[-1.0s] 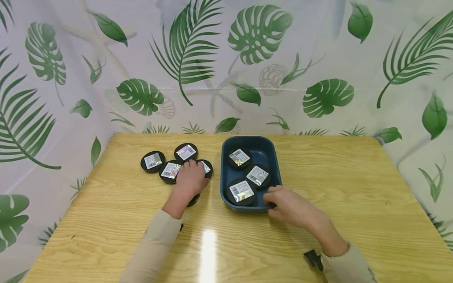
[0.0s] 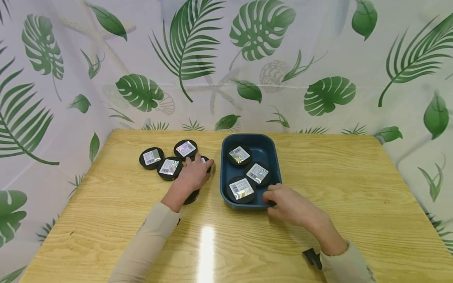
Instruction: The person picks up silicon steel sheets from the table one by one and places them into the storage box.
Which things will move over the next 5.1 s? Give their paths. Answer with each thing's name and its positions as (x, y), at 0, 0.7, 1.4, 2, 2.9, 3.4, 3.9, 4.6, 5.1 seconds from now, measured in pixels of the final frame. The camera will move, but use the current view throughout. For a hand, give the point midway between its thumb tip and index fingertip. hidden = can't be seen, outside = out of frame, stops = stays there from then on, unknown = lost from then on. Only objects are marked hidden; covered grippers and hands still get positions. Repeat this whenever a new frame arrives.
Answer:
black round disc with holographic label: (202, 166) (202, 166) (202, 167) (203, 168) (206, 161) (206, 159) (207, 157) (215, 151) (225, 151)
left hand: (220, 165) (220, 166) (221, 168) (222, 169) (224, 160) (224, 158) (223, 155) (233, 153) (242, 153)

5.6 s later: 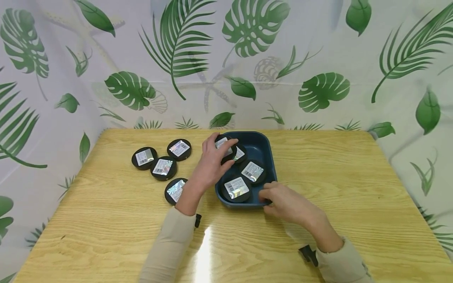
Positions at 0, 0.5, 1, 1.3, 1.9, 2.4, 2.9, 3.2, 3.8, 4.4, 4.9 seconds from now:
black round disc with holographic label: (224, 148) (230, 147) (230, 148) (232, 148) stops
left hand: (242, 151) (246, 151) (247, 152) (249, 152) (250, 155) unknown

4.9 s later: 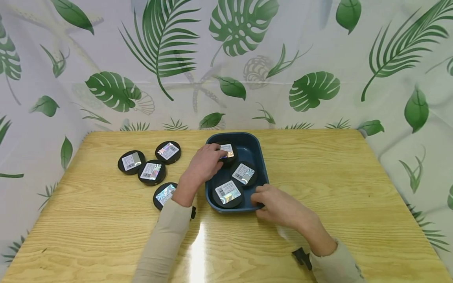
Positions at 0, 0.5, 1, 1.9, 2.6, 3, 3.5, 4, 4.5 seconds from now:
left hand: (232, 157) (232, 157) (225, 155) (224, 155) (216, 158) (209, 161) (201, 167) (199, 169) (196, 177)

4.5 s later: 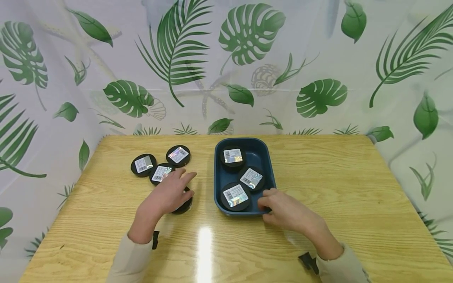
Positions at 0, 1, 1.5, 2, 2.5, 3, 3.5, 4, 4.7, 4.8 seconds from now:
left hand: (204, 180) (204, 201) (201, 195) (199, 194) (202, 195) (202, 196) (202, 197) (201, 196) (202, 194) (202, 192)

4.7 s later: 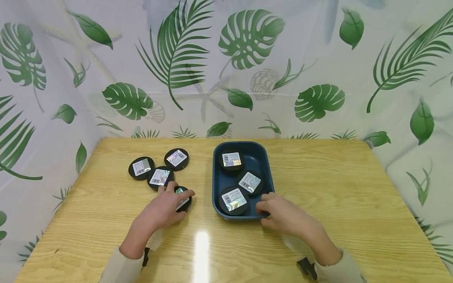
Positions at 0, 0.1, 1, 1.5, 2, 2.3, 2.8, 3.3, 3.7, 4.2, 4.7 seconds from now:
black round disc with holographic label: (179, 199) (179, 198) (186, 191) (197, 190) (204, 192) (208, 192) (214, 191) (220, 190) (227, 189) (232, 187) (235, 184)
left hand: (200, 197) (200, 195) (206, 190) (216, 189) (223, 190) (227, 191) (234, 190) (238, 190) (245, 188) (247, 182) (249, 179)

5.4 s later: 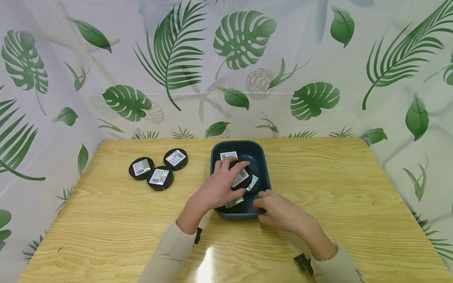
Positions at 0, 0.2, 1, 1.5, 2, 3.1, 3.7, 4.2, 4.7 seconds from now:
black round disc with holographic label: (239, 177) (240, 176) (245, 175) (247, 174) stops
left hand: (253, 173) (254, 173) (258, 173) (260, 173) (261, 174) (261, 177) (260, 179) (258, 178) (249, 174)

